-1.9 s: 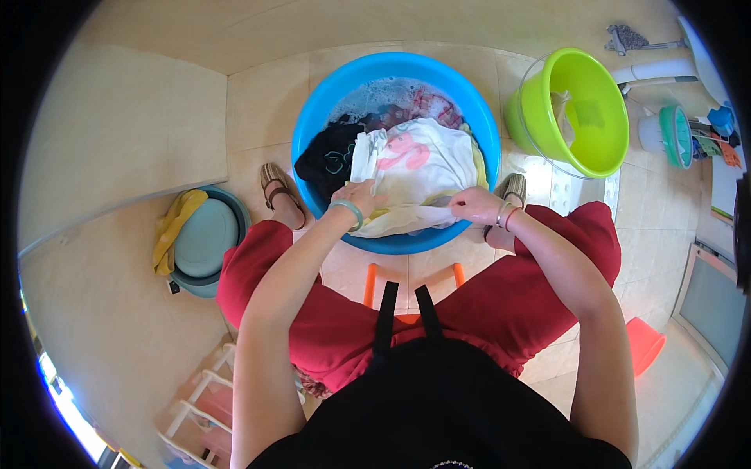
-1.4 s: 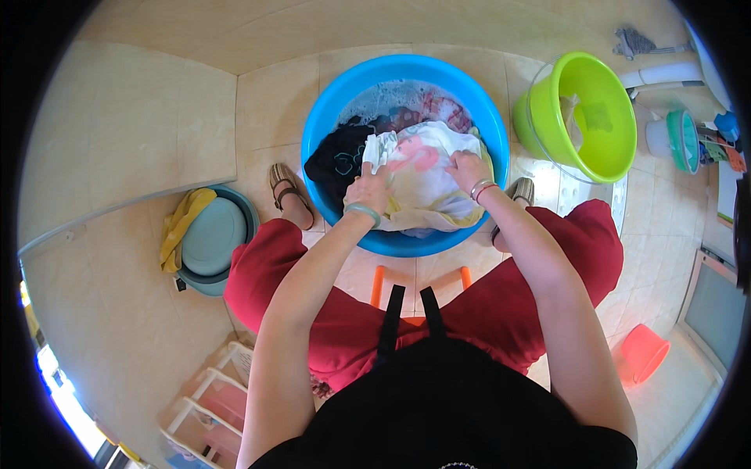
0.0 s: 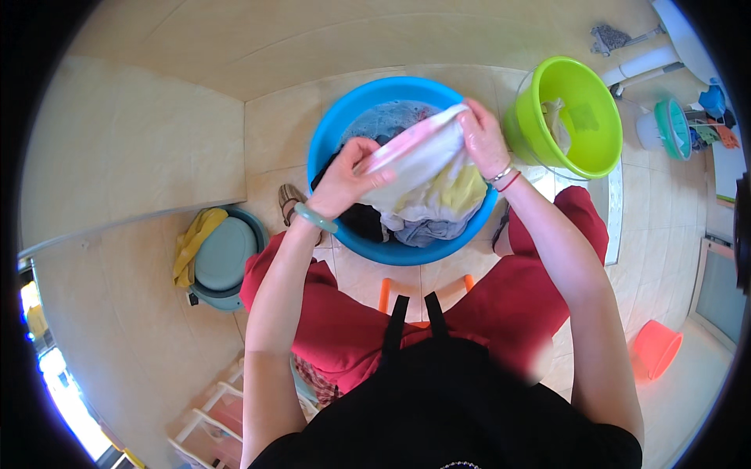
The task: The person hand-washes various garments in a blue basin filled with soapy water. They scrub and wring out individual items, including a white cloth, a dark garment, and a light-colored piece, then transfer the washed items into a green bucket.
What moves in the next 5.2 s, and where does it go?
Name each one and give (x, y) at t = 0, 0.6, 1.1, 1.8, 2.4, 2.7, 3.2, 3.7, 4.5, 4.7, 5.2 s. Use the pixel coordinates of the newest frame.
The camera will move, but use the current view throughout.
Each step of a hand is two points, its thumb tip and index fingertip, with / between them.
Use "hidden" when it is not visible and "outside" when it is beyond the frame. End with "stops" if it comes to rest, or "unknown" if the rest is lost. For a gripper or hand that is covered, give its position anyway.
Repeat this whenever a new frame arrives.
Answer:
white shirt with yellow sleeves and pink print: (425, 170) (396, 140) (421, 145) (419, 185) (423, 181) (427, 154) (433, 155) (416, 155) (388, 146) (367, 145) (413, 145)
left hand: (389, 167)/(380, 151) (341, 105)/(363, 93) (376, 98)/(395, 108) (392, 125)/(403, 131) (394, 126)/(406, 131) (383, 120)/(396, 122) (384, 121)/(389, 135) (363, 108)/(376, 118) (332, 126)/(359, 111) (309, 124)/(336, 105) (324, 138)/(371, 128)
right hand: (452, 115)/(450, 121) (418, 129)/(415, 105) (366, 168)/(374, 165) (394, 117)/(403, 121) (404, 110)/(411, 116) (362, 165)/(380, 170) (367, 160)/(382, 164) (433, 104)/(430, 116) (444, 142)/(439, 131) (430, 144)/(424, 143) (493, 96)/(477, 95)

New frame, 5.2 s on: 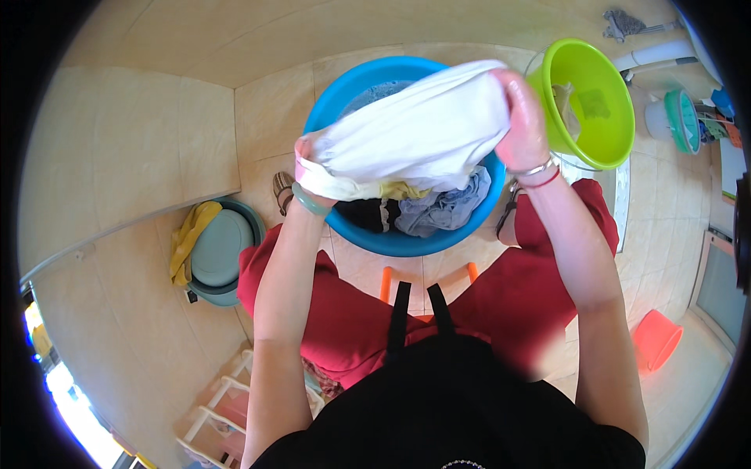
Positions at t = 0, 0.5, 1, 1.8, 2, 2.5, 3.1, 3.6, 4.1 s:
white shirt with yellow sleeves and pink print: (411, 135) (403, 165) (374, 137) (388, 154) (391, 157) (401, 155) (408, 150) (406, 155) (382, 138)
left hand: (310, 130)/(363, 115) (389, 166)/(389, 135) (293, 101)/(314, 87) (375, 117)/(400, 114) (375, 115)/(397, 119) (390, 123)/(407, 124) (367, 121)/(386, 111) (412, 142)/(405, 123) (356, 136)/(357, 104)
right hand: (502, 79)/(483, 78) (431, 153)/(433, 142) (433, 125)/(427, 110) (387, 108)/(400, 121) (387, 116)/(394, 122) (401, 108)/(411, 118) (424, 95)/(426, 106) (422, 133)/(408, 116) (416, 149)/(425, 119)

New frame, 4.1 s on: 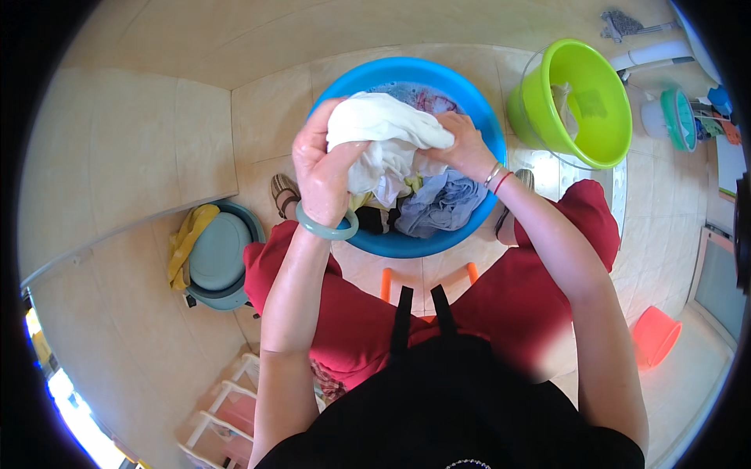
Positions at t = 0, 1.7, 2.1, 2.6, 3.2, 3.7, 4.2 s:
white shirt with yellow sleeves and pink print: (385, 141) (396, 158) (407, 152) (409, 153) (389, 121) (398, 140) (399, 150)
left hand: (361, 139)/(363, 106) (381, 119)/(398, 127) (392, 118)/(410, 128) (404, 147)/(391, 107) (305, 98)/(300, 80) (383, 96)/(399, 109) (383, 114)/(400, 124)
right hand: (418, 152)/(427, 121) (398, 128)/(407, 132) (411, 125)/(416, 129) (403, 140)/(404, 123) (454, 112)/(451, 81) (361, 205)/(362, 180) (395, 115)/(403, 117)

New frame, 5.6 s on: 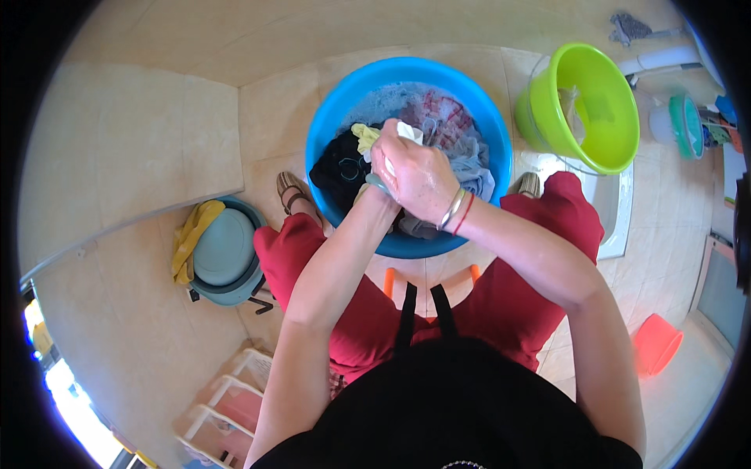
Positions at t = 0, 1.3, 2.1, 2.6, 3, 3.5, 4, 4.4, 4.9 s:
white shirt with yellow sleeves and pink print: (393, 138) (434, 146) (383, 172) (387, 169) (395, 171) (395, 171) (417, 148) (414, 176) (426, 162)
left hand: (391, 124)/(404, 132) (413, 147)/(407, 136) (397, 148)/(417, 163) (416, 170)/(427, 175) (419, 167)/(433, 173) (453, 153)/(464, 168) (479, 198)/(478, 192) (404, 140)/(421, 143) (411, 150)/(432, 154)
right hand: (379, 156)/(387, 151) (470, 159)/(455, 128) (397, 209)/(408, 203) (398, 214)/(405, 209) (431, 168)/(445, 172) (449, 140)/(430, 154) (464, 155)/(450, 129) (400, 245)/(382, 209) (439, 148)/(445, 154)

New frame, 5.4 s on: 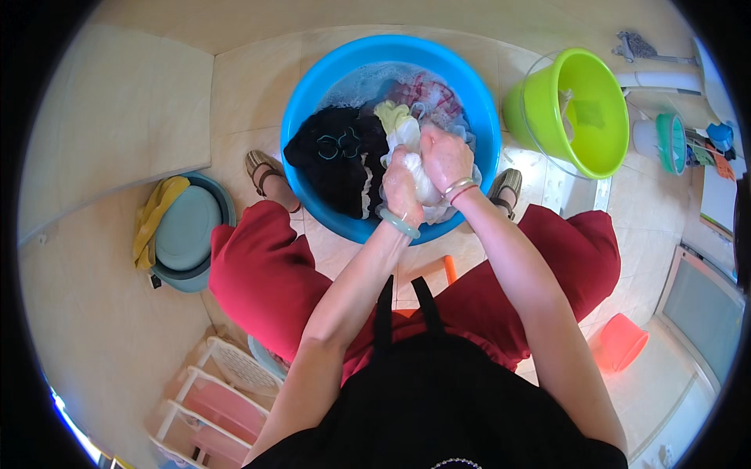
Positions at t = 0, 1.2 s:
white shirt with yellow sleeves and pink print: (410, 155) (416, 136)
left hand: (400, 145)/(416, 146) (451, 143)/(453, 145)
right hand: (420, 133)/(430, 145) (433, 152)/(435, 146)

